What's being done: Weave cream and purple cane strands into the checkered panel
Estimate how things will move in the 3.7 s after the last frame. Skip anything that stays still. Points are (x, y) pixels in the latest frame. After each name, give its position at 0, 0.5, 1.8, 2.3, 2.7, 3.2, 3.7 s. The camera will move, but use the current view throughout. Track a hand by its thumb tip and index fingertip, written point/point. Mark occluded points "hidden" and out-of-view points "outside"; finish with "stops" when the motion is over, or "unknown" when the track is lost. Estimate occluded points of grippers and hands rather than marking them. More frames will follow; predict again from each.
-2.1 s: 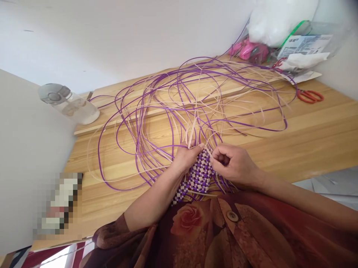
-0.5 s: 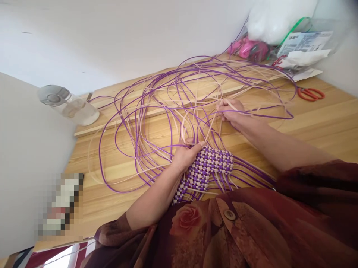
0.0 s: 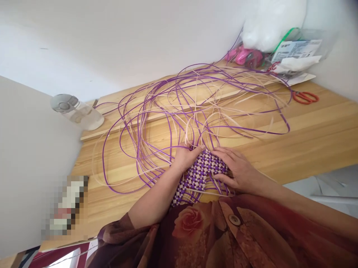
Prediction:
purple and cream checkered woven panel: (200, 172) (202, 155) (200, 164) (202, 158) (200, 164) (200, 168) (202, 163)
cream cane strand: hidden hidden hidden hidden hidden (191, 137) (207, 126)
left hand: (205, 146)/(202, 150) (202, 132)/(199, 136) (198, 149)/(199, 140) (202, 148)/(202, 147) (203, 149)/(203, 141) (201, 152)/(201, 145) (204, 149)/(198, 145)
right hand: (217, 171)/(212, 151) (215, 154)/(207, 138) (207, 139)/(202, 137) unknown

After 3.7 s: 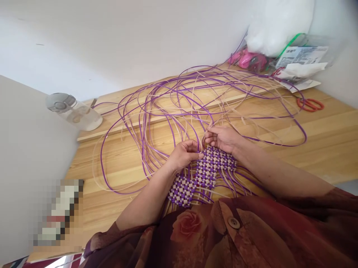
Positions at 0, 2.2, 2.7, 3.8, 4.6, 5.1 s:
purple and cream checkered woven panel: (205, 171) (202, 173) (203, 175) (201, 178) (203, 175) (204, 174)
cream cane strand: (209, 131) hidden (199, 141) (204, 153) (203, 146) (204, 145)

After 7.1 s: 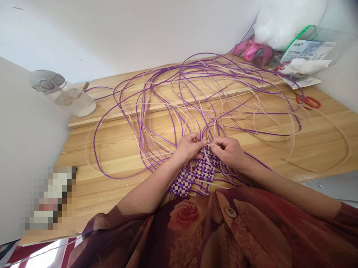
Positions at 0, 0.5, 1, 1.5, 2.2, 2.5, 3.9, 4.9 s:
cream cane strand: (209, 149) (210, 160) (216, 148) (207, 138) (209, 145) (206, 138) hidden hidden
right hand: (212, 145)/(220, 152) (215, 164)/(216, 165) (228, 151)/(224, 155) (209, 137)/(206, 141) (215, 151)/(215, 154) (206, 139)/(209, 138) unknown

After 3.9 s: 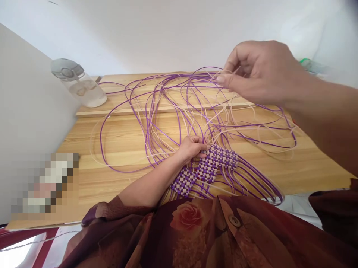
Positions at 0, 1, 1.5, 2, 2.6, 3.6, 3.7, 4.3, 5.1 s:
cream cane strand: hidden hidden (194, 136) (179, 112) (189, 139) (210, 140) (208, 144) (206, 145) (214, 139)

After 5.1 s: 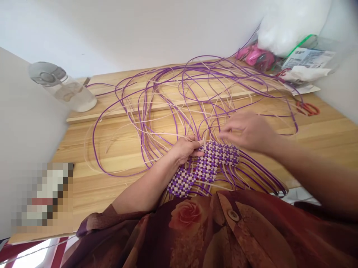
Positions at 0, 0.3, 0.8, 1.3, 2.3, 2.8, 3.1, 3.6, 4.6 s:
cream cane strand: (211, 136) (202, 146) (207, 149) (206, 150) (208, 131) hidden hidden hidden hidden
purple cane strand: hidden hidden hidden hidden hidden hidden (197, 138) (203, 124) (202, 135)
left hand: (208, 143)/(202, 145) (210, 142)/(202, 145) (210, 141)/(203, 144) (210, 141)/(204, 146) (212, 141)/(204, 145) (210, 148)/(203, 142) (207, 150)/(202, 135) (207, 143)/(200, 141) (213, 144)/(206, 146)
right hand: (222, 131)/(226, 134) (207, 149)/(203, 146) (209, 151)/(215, 158) (209, 155)/(210, 159) (210, 119)/(213, 121) (218, 114)/(226, 122) (198, 141)/(198, 142) (202, 129)/(207, 131) (207, 147)/(203, 149)

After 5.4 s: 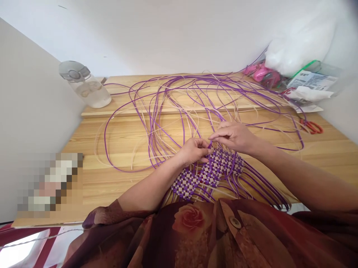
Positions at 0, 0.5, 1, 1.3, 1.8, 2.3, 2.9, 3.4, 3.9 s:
purple cane strand: (211, 141) (202, 143) (212, 139) (213, 141) (223, 152) (222, 168) (210, 140) (223, 146) (210, 142)
right hand: (214, 138)/(209, 141) (205, 142)/(207, 145) (218, 147)/(221, 153) (215, 149)/(218, 154) (221, 153)/(224, 155) (223, 170)/(222, 172) (213, 142)/(210, 145) (225, 154)/(226, 157) (212, 146)/(213, 144)

